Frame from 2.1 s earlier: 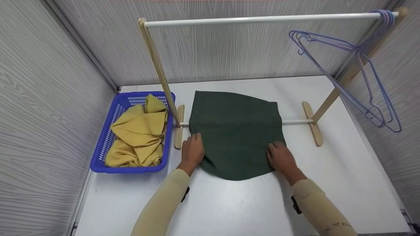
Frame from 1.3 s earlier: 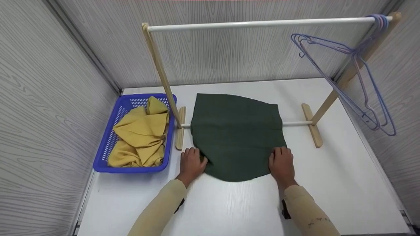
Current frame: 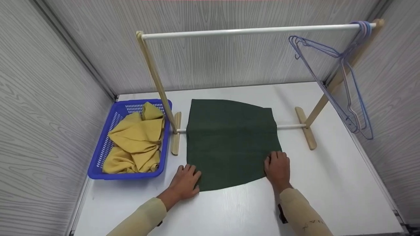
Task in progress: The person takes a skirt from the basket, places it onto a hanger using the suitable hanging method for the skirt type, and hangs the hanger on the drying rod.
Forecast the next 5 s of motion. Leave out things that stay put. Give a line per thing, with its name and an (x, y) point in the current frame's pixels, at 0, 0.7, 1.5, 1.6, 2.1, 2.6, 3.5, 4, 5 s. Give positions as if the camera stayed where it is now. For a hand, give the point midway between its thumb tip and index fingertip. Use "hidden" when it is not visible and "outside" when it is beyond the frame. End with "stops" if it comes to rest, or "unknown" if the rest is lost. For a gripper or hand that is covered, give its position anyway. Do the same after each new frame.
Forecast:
blue wire hanger: hidden hidden hidden hidden (335, 78) (335, 78) (335, 78) (331, 72) (323, 79)
left hand: (197, 175) (191, 169) (163, 135) (163, 134) (164, 138) (155, 169) stops
right hand: (267, 153) (263, 156) (263, 158) (263, 158) (263, 158) (264, 158) (287, 117) (327, 82) (337, 85)

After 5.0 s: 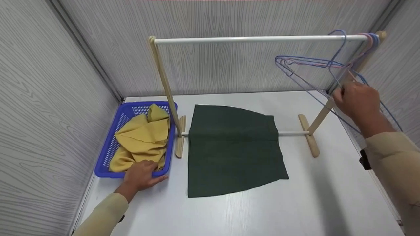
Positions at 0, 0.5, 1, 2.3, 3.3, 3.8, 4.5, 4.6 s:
blue wire hanger: (326, 87) (315, 89) (311, 88) (293, 137) (293, 140) (291, 140) (287, 141) (287, 140)
left hand: (159, 170) (159, 170) (160, 170) (159, 169) (205, 156) (230, 163) (253, 177) (253, 178)
right hand: (341, 92) (322, 88) (319, 88) (295, 136) (291, 148) (290, 147) (288, 150) (287, 151)

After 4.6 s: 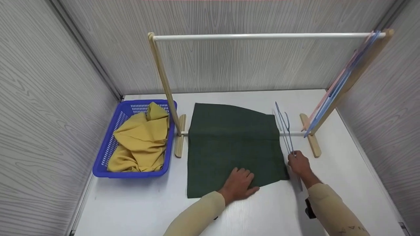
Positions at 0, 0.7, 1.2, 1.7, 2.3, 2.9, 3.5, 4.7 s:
dark green skirt: (234, 147) (234, 147) (233, 148) (233, 148) (231, 148) (228, 147) (222, 142) (229, 147)
blue wire hanger: (289, 140) (290, 139) (289, 140) (289, 139) (285, 134) (295, 132) (291, 132) (273, 132)
left hand: (253, 178) (268, 179) (268, 168) (266, 160) (261, 154) (253, 148) (244, 136) (269, 162)
right hand: (289, 151) (287, 154) (287, 154) (287, 154) (288, 141) (295, 130) (291, 132) (269, 133)

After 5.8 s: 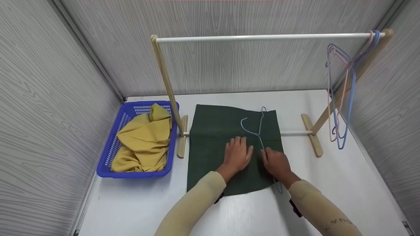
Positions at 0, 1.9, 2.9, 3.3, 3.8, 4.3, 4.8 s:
dark green skirt: (232, 146) (226, 147) (227, 148) (224, 148) (230, 150) (233, 150) (234, 148)
blue wire hanger: (263, 143) (257, 147) (251, 148) (245, 147) (235, 145) (232, 144) (230, 143)
left hand: (245, 139) (250, 130) (247, 133) (241, 130) (231, 128) (228, 129) (227, 131)

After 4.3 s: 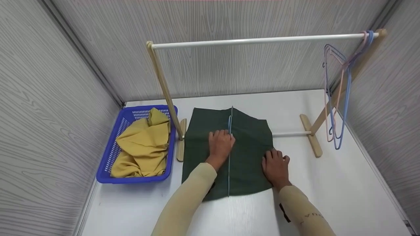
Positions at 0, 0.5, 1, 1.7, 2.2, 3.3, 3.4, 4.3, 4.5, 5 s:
dark green skirt: (232, 152) (233, 151) (232, 147) (229, 141) (239, 132) (261, 117) (262, 115) (304, 102) (310, 117) (312, 122)
blue wire hanger: (230, 146) (229, 146) (229, 140) (238, 126) (255, 110) (292, 93) (297, 90) (341, 74) (346, 83) (339, 83)
left hand: (226, 132) (226, 134) (227, 126) (209, 119) unknown
right hand: (263, 153) (261, 154) (229, 155) (234, 132) (250, 119) (289, 105) (293, 103) (338, 85) (344, 93) (351, 100)

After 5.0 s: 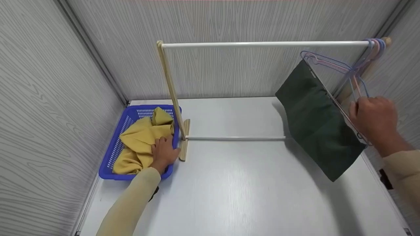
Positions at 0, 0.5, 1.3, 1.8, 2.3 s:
dark green skirt: (320, 121) (311, 125) stops
left hand: (173, 138) (173, 138) (173, 138) (173, 137) (164, 133)
right hand: (355, 105) (357, 92) (311, 45) (297, 43) (296, 43)

